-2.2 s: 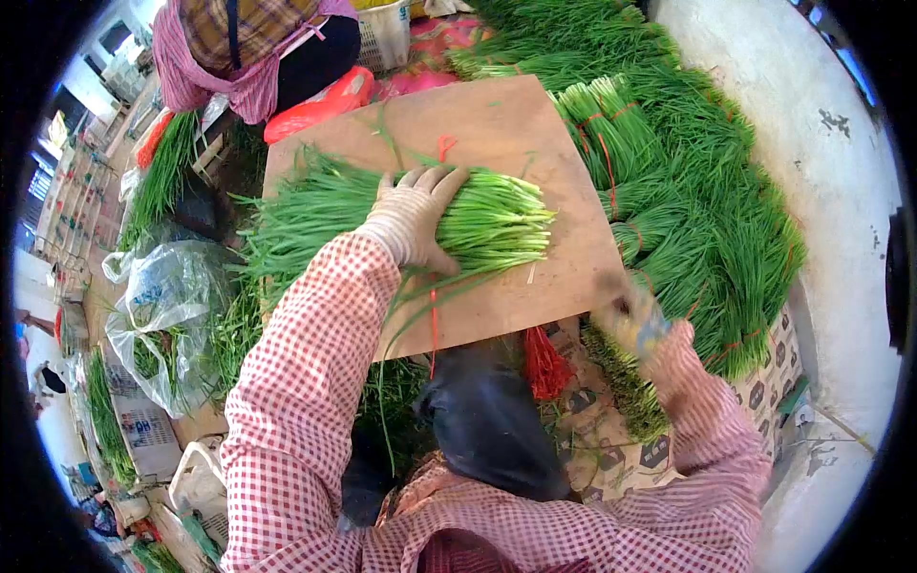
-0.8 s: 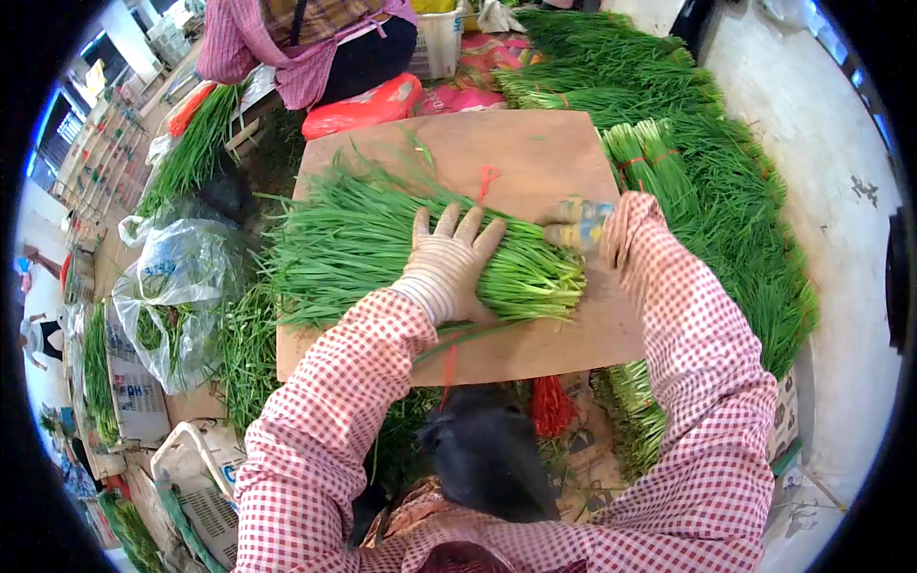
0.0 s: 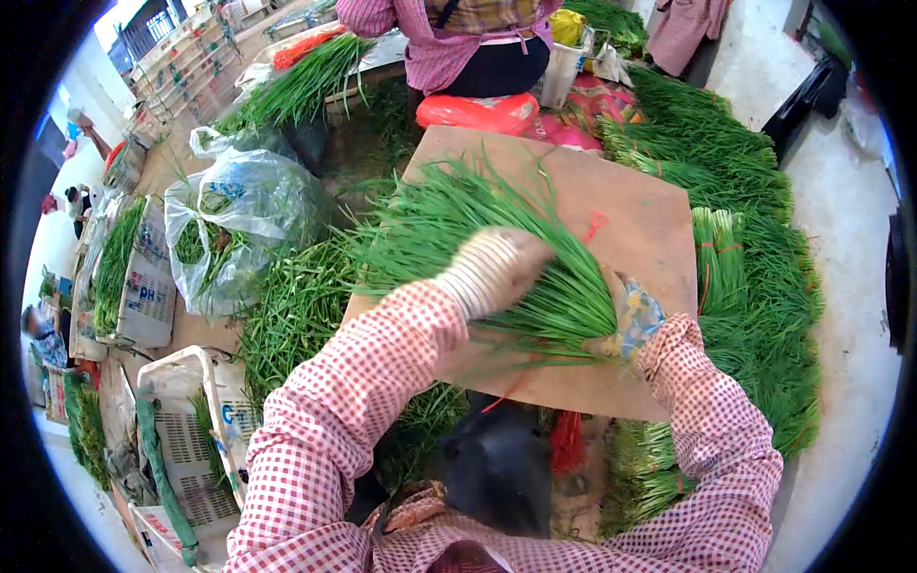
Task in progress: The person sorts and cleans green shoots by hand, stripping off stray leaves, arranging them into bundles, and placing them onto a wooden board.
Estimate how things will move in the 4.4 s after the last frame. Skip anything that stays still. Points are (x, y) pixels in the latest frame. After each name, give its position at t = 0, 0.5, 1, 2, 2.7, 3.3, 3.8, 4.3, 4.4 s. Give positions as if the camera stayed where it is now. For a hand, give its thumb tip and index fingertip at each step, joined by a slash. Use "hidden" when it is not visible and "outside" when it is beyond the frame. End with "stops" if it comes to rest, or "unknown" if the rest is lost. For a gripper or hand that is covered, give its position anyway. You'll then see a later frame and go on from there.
large bundle of trimmed green shoots: (490, 261) (509, 257) (482, 213) stops
white plastic crate with green sack flap: (198, 447) (198, 447) (198, 447) (211, 497) (190, 460) (192, 449) (199, 457) stops
handful of green shoots with pale stems: hidden hidden hidden hidden (248, 463) (244, 439) (252, 447) stops
left hand: (535, 279)/(554, 244) (354, 294)/(356, 274) (320, 565)/(318, 551) outside (285, 457)/(278, 449) (235, 438)/(208, 432) (249, 435)/(234, 437) (241, 434)/(212, 435) (244, 434)/(220, 436)
right hand: (592, 347)/(608, 266) (559, 301)/(566, 229) (524, 245)/(510, 179) (245, 415)/(253, 396) (220, 405)/(214, 399) stops

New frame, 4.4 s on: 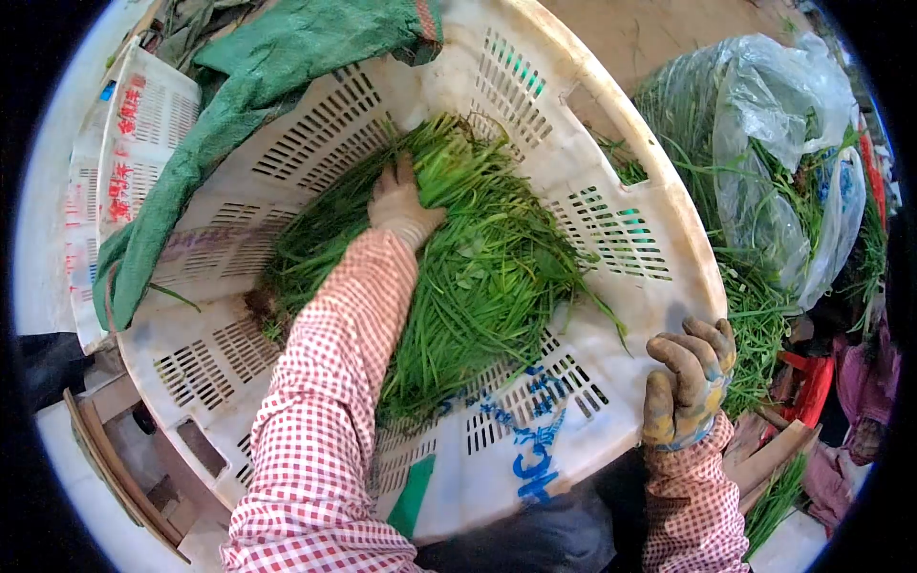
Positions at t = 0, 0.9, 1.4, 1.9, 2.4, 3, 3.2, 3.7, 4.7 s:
white plastic crate with green sack flap: (423, 275) (447, 280) (444, 282) (404, 290) (333, 320) stops
handful of green shoots with pale stems: (408, 208) (435, 212) (442, 220) (429, 216) (409, 231) (434, 230) (454, 247) (466, 255) (487, 296)
left hand: (442, 216)/(399, 155) (468, 231)/(422, 174) (467, 249)/(444, 201) (446, 232)/(402, 192) (402, 245)/(377, 210) (447, 250)/(443, 211) (463, 285)/(432, 224) (462, 338)/(397, 240) (482, 370)/(442, 280)
right hand: (654, 376)/(663, 347) (660, 376)/(668, 350) (660, 375)/(668, 349) (653, 377)/(660, 349) (429, 291)/(497, 175) (401, 244)/(429, 179) (432, 219)/(445, 199) (462, 213)/(469, 191) (543, 238)/(529, 202)

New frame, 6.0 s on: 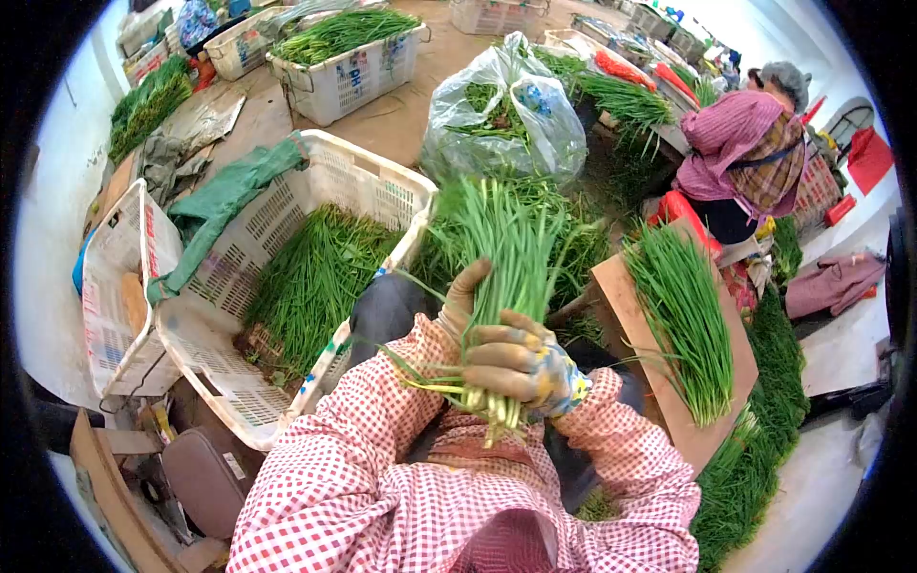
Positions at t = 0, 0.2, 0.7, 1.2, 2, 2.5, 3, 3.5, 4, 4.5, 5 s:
handful of green shoots with pale stems: (504, 294) (507, 254) (696, 194) (689, 191) (487, 306) (462, 389) (470, 388) (437, 384) (458, 382) stops
left hand: (481, 255)/(527, 255) (498, 264)/(537, 255) (679, 266)/(690, 213) (671, 240)/(678, 221) (517, 308)/(530, 298) (429, 458)/(454, 426) (452, 457)/(475, 426) (418, 453)/(439, 418) (437, 439)/(453, 409) stops
right hand: (496, 385)/(475, 364) (551, 395)/(518, 365) (694, 191)/(709, 155) (661, 209)/(673, 186) (520, 380)/(516, 338) (584, 290)/(558, 286) (556, 332)/(553, 324) (532, 325)/(543, 317) (493, 292)/(478, 303) (523, 294)/(501, 296) (496, 318)/(484, 306)

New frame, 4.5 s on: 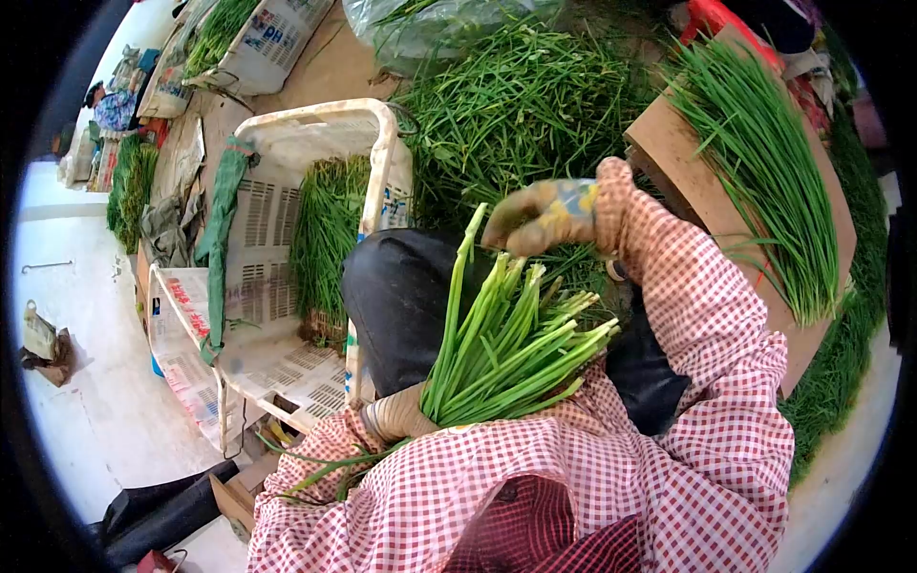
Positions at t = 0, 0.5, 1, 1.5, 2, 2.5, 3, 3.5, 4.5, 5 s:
handful of green shoots with pale stems: (484, 351) (481, 355) (457, 360) (433, 349) (436, 367) (431, 361) (414, 352) (435, 359) (471, 345) (474, 344)
left hand: (457, 442)/(486, 382) (458, 445)/(482, 379) (452, 454)/(461, 383) (433, 449)/(449, 390) (445, 455)/(450, 377) (436, 443)/(451, 391) (400, 439)/(426, 390) (434, 445)/(448, 392) (466, 426)/(451, 368) (469, 418)/(465, 371)
right hand: (522, 225)/(498, 227) (489, 277)/(471, 262) (558, 198)/(559, 183) (564, 189)/(561, 183) (524, 281)/(515, 268) (503, 324)/(507, 317) (575, 276)/(571, 248) (556, 246)/(530, 252) (572, 218)/(569, 191) (536, 219)/(538, 207)

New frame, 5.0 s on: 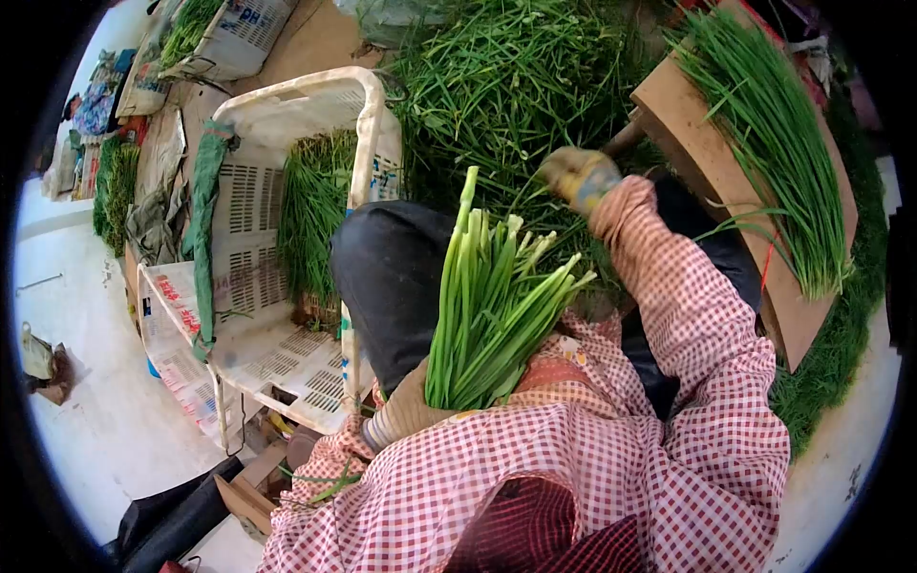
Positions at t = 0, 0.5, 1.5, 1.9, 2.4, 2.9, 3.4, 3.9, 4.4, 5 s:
handful of green shoots with pale stems: (480, 322) (482, 329) (485, 324) (483, 321) (490, 315) (487, 313) (486, 316) (486, 321) (486, 325) (461, 358)
right hand: (539, 185)/(540, 173) (530, 267)/(524, 246) (522, 246)/(500, 236) (504, 241)/(499, 234) (519, 221)/(507, 210) (505, 243)/(493, 243) (521, 222)/(521, 209) (565, 146)/(567, 129) (476, 219)/(477, 210) (603, 153)/(610, 124)

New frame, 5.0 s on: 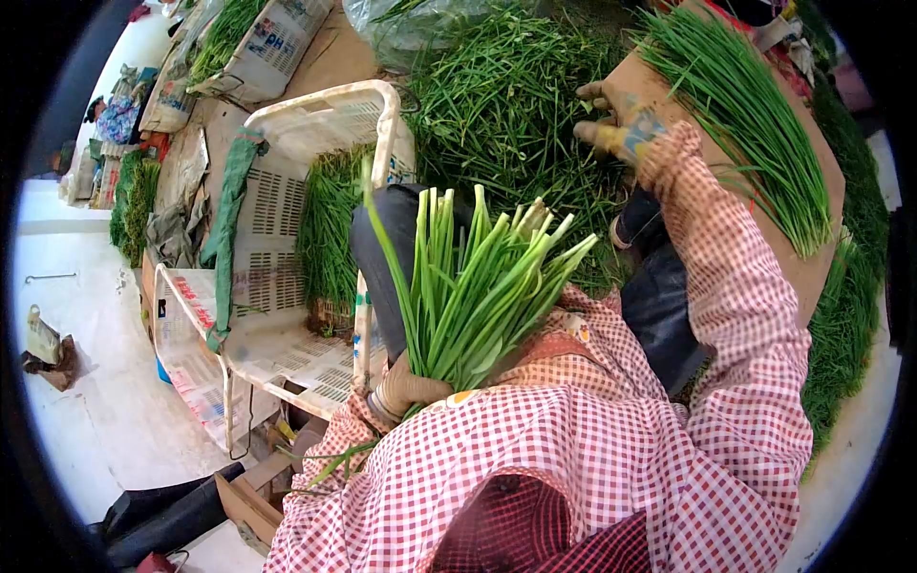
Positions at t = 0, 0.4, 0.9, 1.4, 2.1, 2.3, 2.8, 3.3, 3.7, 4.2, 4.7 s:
handful of green shoots with pale stems: (466, 308) (452, 304) (447, 298) (454, 298) (444, 297) hidden hidden hidden hidden hidden (411, 294)
left hand: (454, 397)/(470, 335) (437, 381)/(462, 337) (447, 385)/(461, 330) (466, 387)/(455, 336) (446, 379)/(451, 329) unknown
right hand: (578, 126)/(582, 106) (537, 270)/(549, 235) (588, 186)/(597, 184) (523, 248)/(518, 216) (522, 197)/(524, 190) (581, 133)/(587, 139) (507, 236)/(513, 223) (598, 158)/(607, 153) (517, 263)/(500, 208) (515, 240)/(502, 249) (561, 231)/(550, 179)

